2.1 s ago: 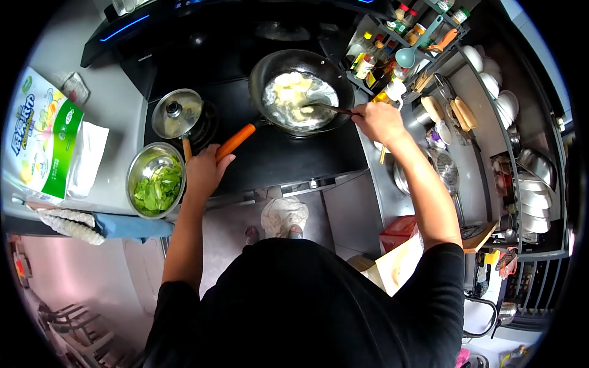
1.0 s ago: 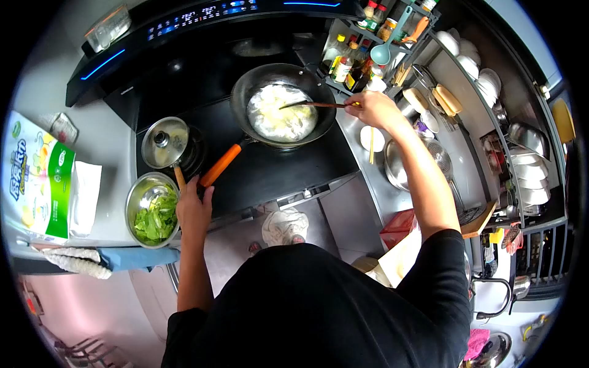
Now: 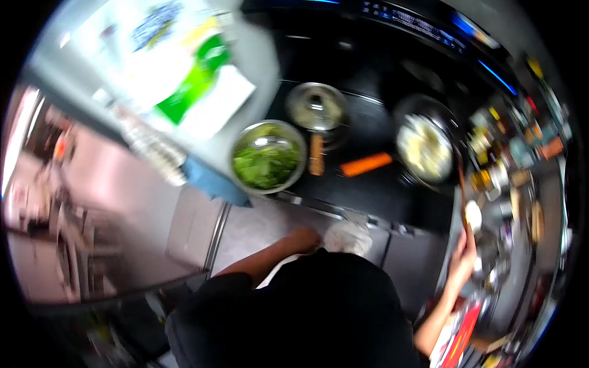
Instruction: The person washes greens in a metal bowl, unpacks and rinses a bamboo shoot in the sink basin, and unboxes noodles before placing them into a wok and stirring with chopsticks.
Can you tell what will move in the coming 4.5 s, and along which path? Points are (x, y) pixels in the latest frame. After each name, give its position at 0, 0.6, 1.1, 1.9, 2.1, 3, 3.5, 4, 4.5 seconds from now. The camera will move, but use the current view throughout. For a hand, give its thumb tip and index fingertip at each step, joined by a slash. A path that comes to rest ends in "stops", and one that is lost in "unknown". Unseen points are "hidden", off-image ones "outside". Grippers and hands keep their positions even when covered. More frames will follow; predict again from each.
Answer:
wooden spatula: (463, 198) (445, 200) (445, 211) (425, 170) (432, 172) (449, 234) (443, 215) (420, 186) (391, 173)
left hand: (318, 245)/(313, 245) (373, 259)/(373, 260) (427, 227)/(422, 240) (428, 189)/(418, 195) (432, 192)/(421, 192) (437, 261)/(427, 268) (434, 241)/(424, 249) (418, 204)/(412, 216) (367, 204)/(365, 220)
right hand: (464, 232)/(468, 223) (438, 239)/(445, 232) (443, 238)/(432, 233) outside outside unknown

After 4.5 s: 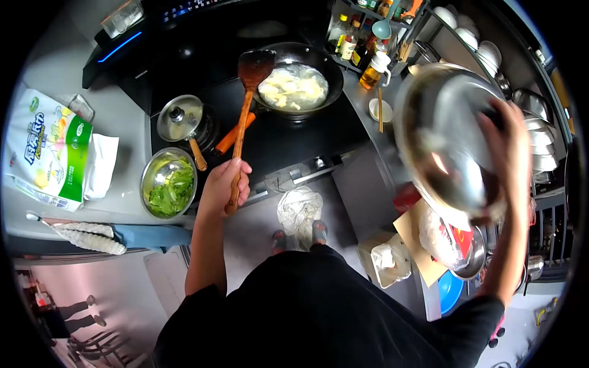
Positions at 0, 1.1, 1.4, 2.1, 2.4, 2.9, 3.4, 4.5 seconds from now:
wooden spatula: (244, 121) (234, 124) (226, 132) (177, 205) (180, 194) stops
steel wok lid with black knob: (453, 143) (291, 79) (289, 80) (293, 77) stops
left hand: (236, 159)/(246, 172) (244, 162)/(259, 169) (237, 176)/(253, 183) (166, 221)/(182, 219) (162, 226)/(175, 225) (228, 287)/(222, 290) (247, 291)/(238, 284) (309, 243)/(302, 230)
right hand: (489, 120)/(494, 101) (289, 53)/(291, 43) (292, 55)/(295, 39) (327, 37)/(335, 24) (327, 106)/(337, 94) (297, 191)/(297, 183) (337, 266)/(339, 274) (380, 334)/(386, 334)

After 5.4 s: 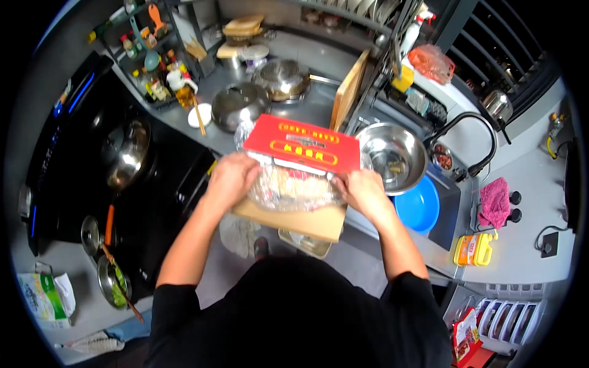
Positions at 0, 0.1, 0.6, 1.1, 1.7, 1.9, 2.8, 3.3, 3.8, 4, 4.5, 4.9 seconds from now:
red cardboard noodle box with plastic liner: (296, 170) (295, 165) (295, 163) (295, 167) (300, 159) (295, 155) (302, 167) (299, 162) (315, 156) stops
left hand: (258, 170)/(254, 166) (251, 170)/(248, 164) (270, 147)/(273, 126) (263, 105)/(259, 104) (282, 84)/(275, 87) (284, 86)/(278, 88) (283, 185)/(288, 166) (268, 194)/(270, 180) (219, 240)/(217, 241) (229, 239)/(226, 243) (304, 227)/(299, 232) (353, 254)/(347, 257)
right hand: (337, 180)/(342, 181) (342, 170)/(344, 163) (344, 132)/(352, 120) (302, 173)/(302, 156) (318, 207)/(322, 203) (320, 188)/(321, 179) (343, 165)/(339, 162) (357, 164)/(341, 147) (393, 250)/(395, 251) (334, 303)/(339, 306) (351, 314)/(345, 316) (325, 340)/(323, 341)

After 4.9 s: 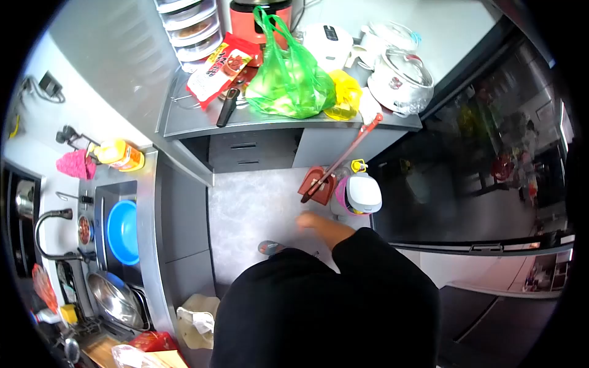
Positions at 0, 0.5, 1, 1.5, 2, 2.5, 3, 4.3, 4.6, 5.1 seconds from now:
green plastic bag of vegetables: (289, 81) (289, 81) (289, 81) (295, 81) (289, 89) (287, 102) (293, 94) (302, 95) (302, 89) (276, 54)
pale bamboo shoot: hidden hidden hidden hidden hidden hidden hidden (296, 43) (281, 17) (114, 80)
small clear plastic bag: hidden hidden hidden hidden hidden hidden hidden (301, 33) (281, 9) (105, 73)
left hand: (186, 301)/(191, 304) (220, 276)/(223, 282) (251, 116)/(240, 111) (258, 54)/(260, 52) (238, 46)/(239, 46) (257, 91)/(249, 82) (251, 85)/(248, 87) (275, 72)/(270, 65) (282, 44)/(263, 37) (173, 97)/(115, 106)
right hand: (300, 228)/(303, 227) (332, 243)/(337, 240) (308, 59)/(320, 49) (328, 67)/(324, 68) (294, 66)/(288, 59) (274, 80)/(266, 75) (261, 87)/(256, 86) (321, 7)/(316, 8) outside (92, 17)/(85, 30)

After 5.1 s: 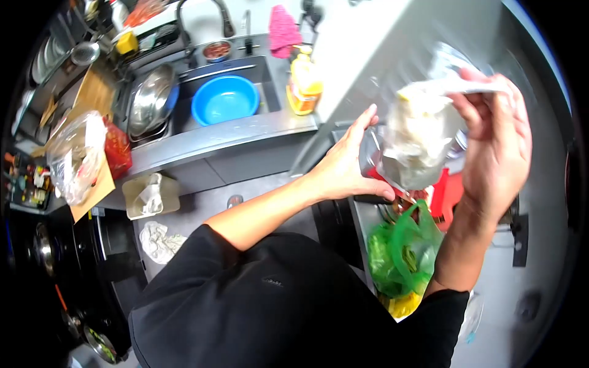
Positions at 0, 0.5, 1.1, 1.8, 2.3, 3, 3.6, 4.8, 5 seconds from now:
pale bamboo shoot: (416, 138) (211, 81) (208, 97) (206, 98) (204, 92) (206, 104) (215, 117) (224, 86) (229, 83)
small clear plastic bag: (425, 120) (221, 75) (222, 85) (221, 105) (222, 96) (212, 87) (211, 102) (210, 86) (213, 105)
left hand: (389, 200)/(371, 109) (214, 90)/(222, 91) (197, 96)/(217, 99) (197, 91)/(216, 99) (194, 94)/(212, 100) (198, 106)/(213, 112) (211, 117)/(214, 121) (202, 77)/(207, 79) (201, 101)/(204, 103)
right hand: (505, 91)/(485, 71) (227, 53)/(237, 43) (233, 67)/(239, 74) (228, 80)/(229, 74) (230, 63)/(233, 64) (223, 52)/(230, 47) (199, 82)/(199, 82) (224, 79)/(229, 83) (234, 76)/(239, 78)

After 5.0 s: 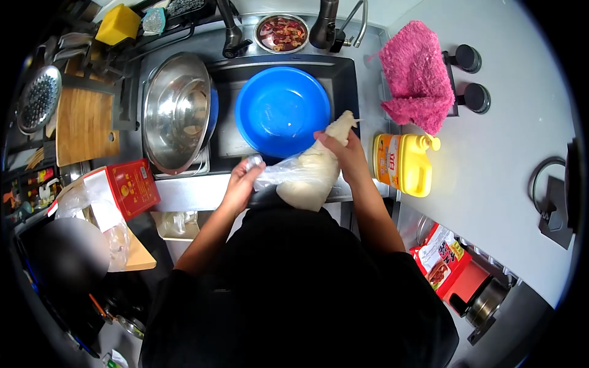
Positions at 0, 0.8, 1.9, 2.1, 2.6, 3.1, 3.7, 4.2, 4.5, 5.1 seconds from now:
pale bamboo shoot: (316, 167) (303, 135) (300, 129) (309, 135) (307, 103) (287, 100) (289, 108) stops
small clear plastic bag: (281, 172) (274, 154) (287, 145) (277, 146) (274, 148) (263, 159) (259, 154) (251, 187) (214, 227) hidden
left hand: (261, 161)/(265, 160) (268, 136)/(266, 137) (269, 132)/(275, 131) (255, 139)/(259, 143) (260, 178)/(266, 174) (253, 185)/(260, 175) (251, 182)/(255, 178) (243, 182)/(250, 172) (205, 231)/(204, 224) (190, 191)/(180, 189)
right hand: (321, 138)/(323, 128) (304, 119)/(307, 105) (311, 102)/(319, 96) (340, 105)/(338, 106) (338, 95)/(336, 96) (277, 100)/(289, 92) (275, 154)/(272, 149) (262, 185)/(249, 180) (241, 210)/(230, 201) (295, 167)/(295, 164)

